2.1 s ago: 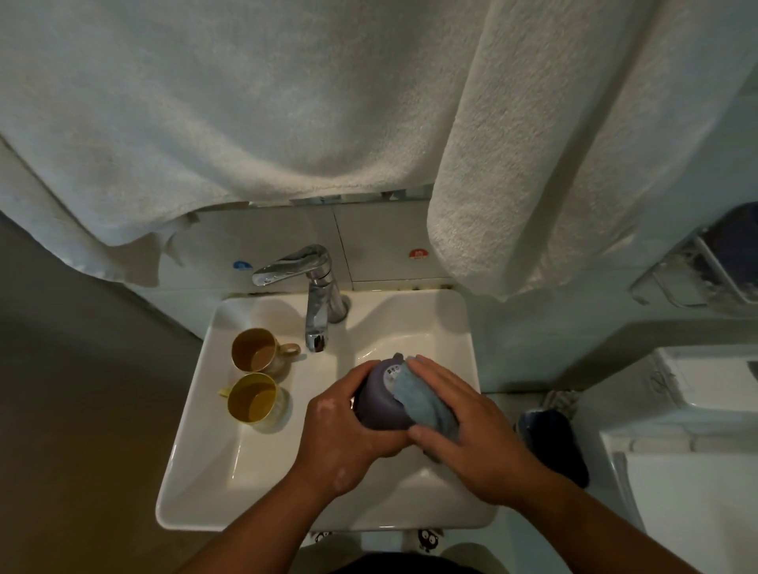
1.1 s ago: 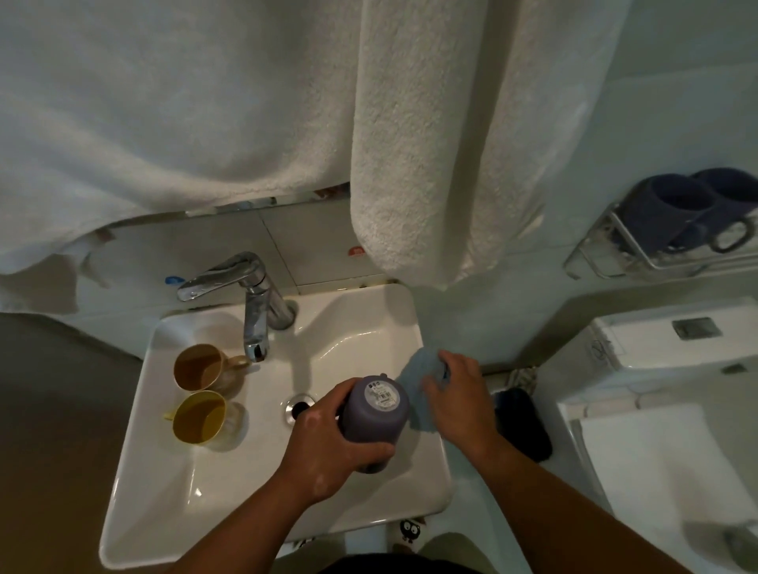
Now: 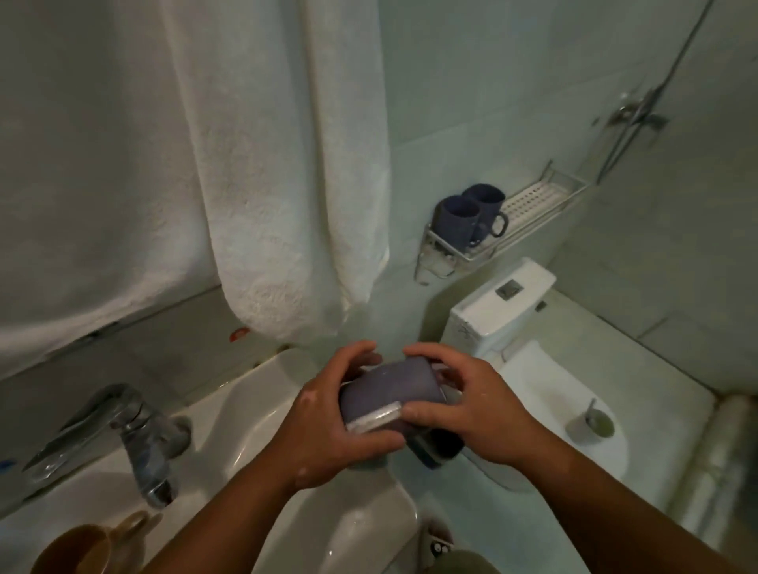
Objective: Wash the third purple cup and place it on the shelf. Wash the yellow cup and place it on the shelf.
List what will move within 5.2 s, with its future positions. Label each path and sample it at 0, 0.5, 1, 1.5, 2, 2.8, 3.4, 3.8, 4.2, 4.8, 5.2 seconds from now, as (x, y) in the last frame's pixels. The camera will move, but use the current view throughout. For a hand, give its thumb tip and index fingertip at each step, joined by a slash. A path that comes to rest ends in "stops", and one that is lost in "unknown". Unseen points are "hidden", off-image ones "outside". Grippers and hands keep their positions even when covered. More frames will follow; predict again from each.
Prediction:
purple cup: (391, 394) (498, 295) (536, 206) (550, 163) (512, 191) (501, 200) (500, 202) (500, 200) (500, 200) hidden hidden
left hand: (404, 439)/(377, 344) (516, 309)/(480, 258) (570, 200)/(534, 173) (560, 174)/(548, 142) (498, 203)/(484, 186) (496, 207)/(479, 194) (494, 208)/(478, 188) (478, 246)/(453, 231) (406, 481)/(384, 465) outside outside
right hand: (399, 413)/(405, 347) (528, 301)/(522, 283) (564, 198)/(553, 191) (560, 177)/(558, 131) (528, 199)/(514, 163) (518, 206)/(507, 175) (523, 207)/(507, 171) (530, 230)/(518, 217) (459, 423)/(445, 412) outside (257, 572)/(250, 567)

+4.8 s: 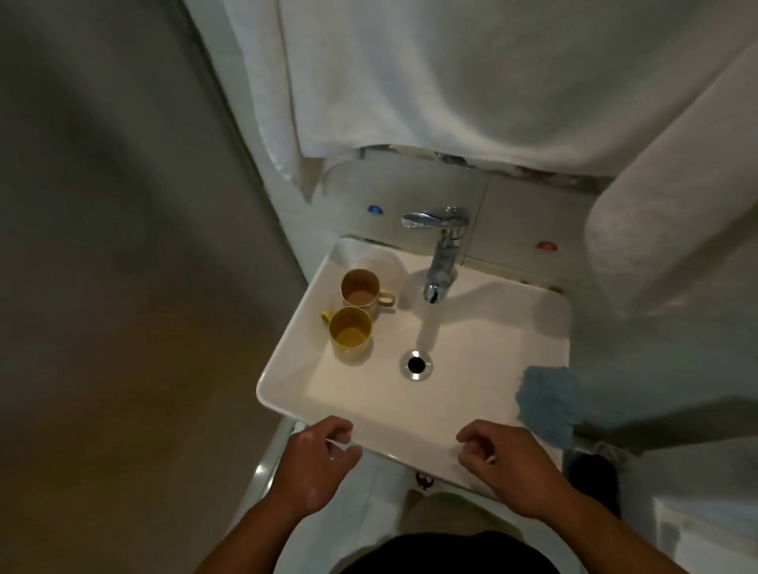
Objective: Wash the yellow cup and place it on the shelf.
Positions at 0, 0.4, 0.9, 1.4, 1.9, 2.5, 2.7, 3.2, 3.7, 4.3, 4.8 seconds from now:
yellow cup: (349, 331) (349, 331) (350, 345) (405, 343) (415, 349) (418, 347) (419, 348) (416, 348) (415, 340) (421, 338) (423, 341)
left hand: (359, 454)/(355, 434) (372, 351)/(333, 318) (370, 351)/(345, 320) (390, 316)/(393, 308) (397, 317)/(400, 314) (400, 319)/(402, 319) (400, 319)/(401, 319) (390, 335)/(395, 332) (394, 347)/(400, 316) (405, 347)/(409, 311) (402, 347)/(409, 310)
right hand: (463, 460)/(459, 450) (421, 395)/(420, 388) (405, 372)/(405, 361) (413, 247)/(435, 213) (401, 227)/(423, 210) (401, 217)/(426, 205) (402, 217)/(427, 202) (442, 321)/(455, 316) (416, 314)/(433, 307) (429, 302)/(435, 304) (421, 313)/(446, 305)

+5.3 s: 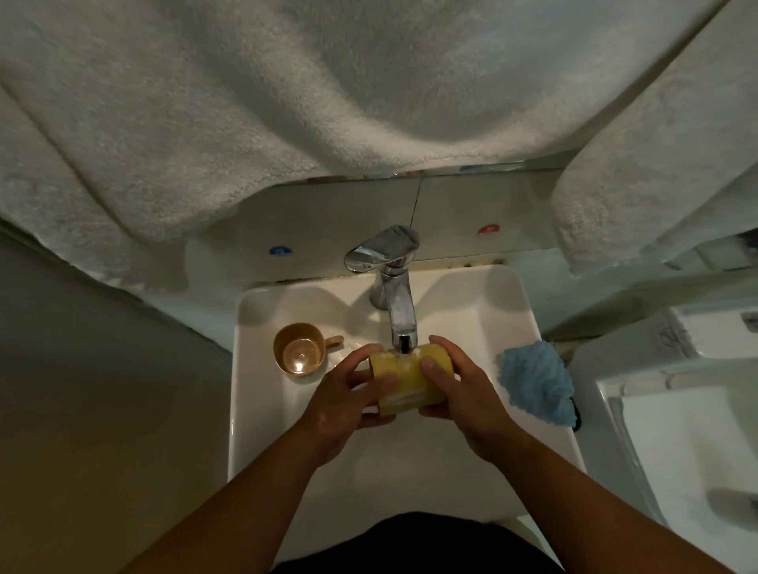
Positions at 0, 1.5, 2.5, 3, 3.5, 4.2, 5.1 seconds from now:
yellow cup: (409, 378) (401, 377) (392, 376) (393, 377) (392, 377) (406, 380) (392, 383)
left hand: (399, 381)/(389, 349) (407, 376)/(384, 353) (406, 414)/(371, 362) (406, 415)/(373, 363) (404, 414)/(373, 354) (381, 356)/(386, 340) (396, 392)/(374, 358)
right hand: (424, 355)/(427, 336) (414, 361)/(419, 333) (392, 367)/(400, 352) (393, 361)/(401, 355) (412, 348)/(404, 340) (416, 364)/(423, 339) (414, 346)/(402, 342)

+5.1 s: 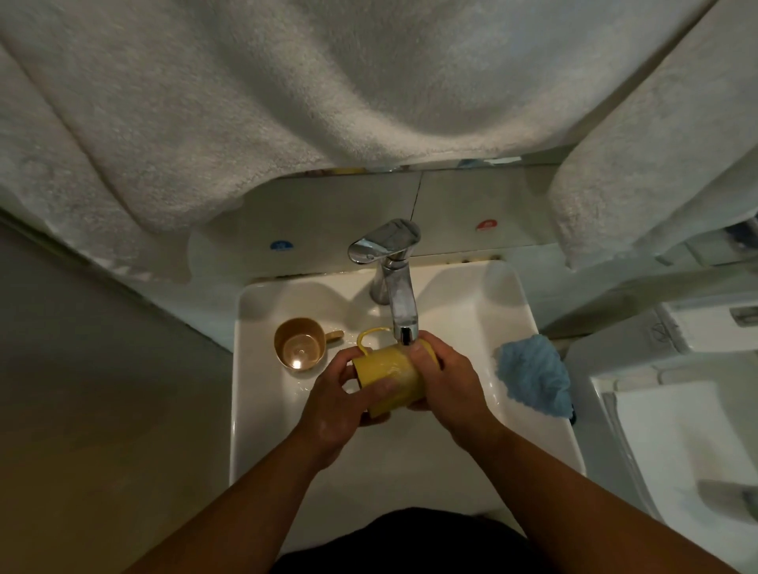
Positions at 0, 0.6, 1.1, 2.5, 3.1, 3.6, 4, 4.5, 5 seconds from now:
yellow cup: (393, 375) (395, 373) (382, 375) (383, 376) (386, 367) stops
left hand: (397, 384)/(375, 352) (413, 402)/(385, 351) (387, 374)/(368, 339) (410, 396)/(361, 335) (411, 420)/(366, 327) (409, 416)/(362, 322) stops
right hand: (415, 339)/(403, 335) (405, 341)/(405, 334) (398, 349)/(392, 343) (401, 376)/(409, 342) (393, 378)/(403, 329) (402, 351)/(404, 327) (399, 342)/(403, 322) (393, 371)/(398, 328) (398, 369)/(403, 330)

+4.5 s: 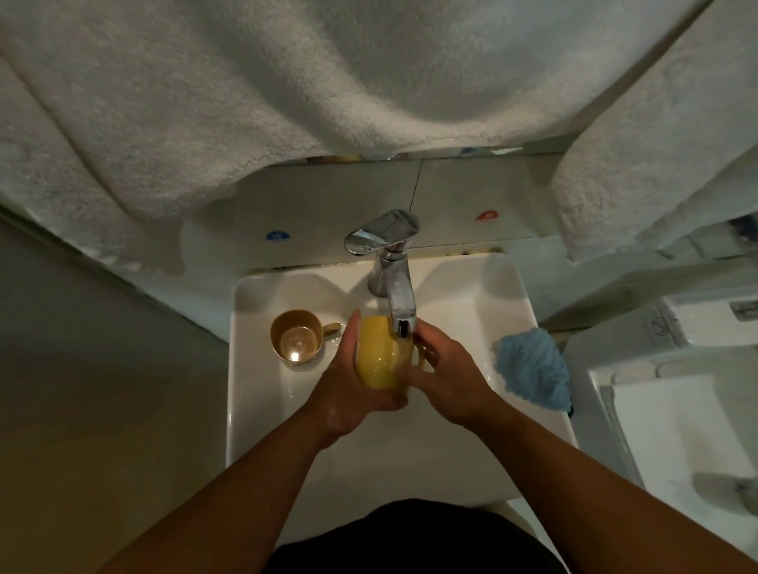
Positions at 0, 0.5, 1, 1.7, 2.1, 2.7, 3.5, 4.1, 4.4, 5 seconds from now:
left hand: (406, 406)/(358, 312) (406, 407)/(360, 310) (414, 412)/(363, 310) (407, 410)/(359, 314) (408, 412)/(362, 317) (408, 401)/(367, 321) (405, 398)/(380, 327) (406, 414)/(366, 324) (406, 410)/(364, 321) (407, 391)/(378, 324)
right hand: (391, 364)/(396, 321) (395, 362)/(401, 322) (406, 344)/(404, 320) (395, 360)/(402, 319) (409, 332)/(399, 330) (399, 357)/(401, 320) (396, 349)/(403, 320) (399, 346)/(404, 337) (383, 369)/(396, 339) (393, 365)/(402, 351)

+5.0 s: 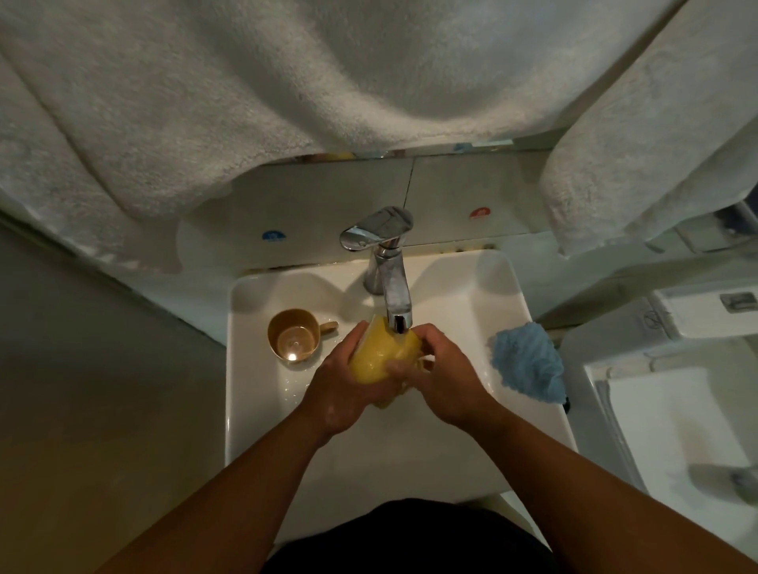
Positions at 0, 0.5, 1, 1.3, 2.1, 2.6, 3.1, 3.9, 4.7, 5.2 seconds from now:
yellow cup: (384, 355) (376, 355) (374, 368) (374, 369) (381, 367) (383, 359) (388, 362) (382, 355) (385, 362) (373, 358)
left hand: (404, 386)/(374, 321) (385, 400)/(366, 326) (371, 405)/(363, 335) (372, 405)/(362, 336) (384, 405)/(364, 339) (391, 383)/(366, 330) (383, 350)/(378, 333) (397, 389)/(370, 329) (398, 390)/(375, 332) (380, 386)/(354, 333)
right hand: (390, 361)/(398, 347) (399, 357)/(404, 328) (404, 353)/(401, 351) (411, 387)/(403, 359) (377, 357)/(394, 344) (392, 342)/(391, 334) (414, 331)/(406, 319) (389, 344)/(390, 343) (404, 331)/(396, 342) (390, 347)/(384, 347)

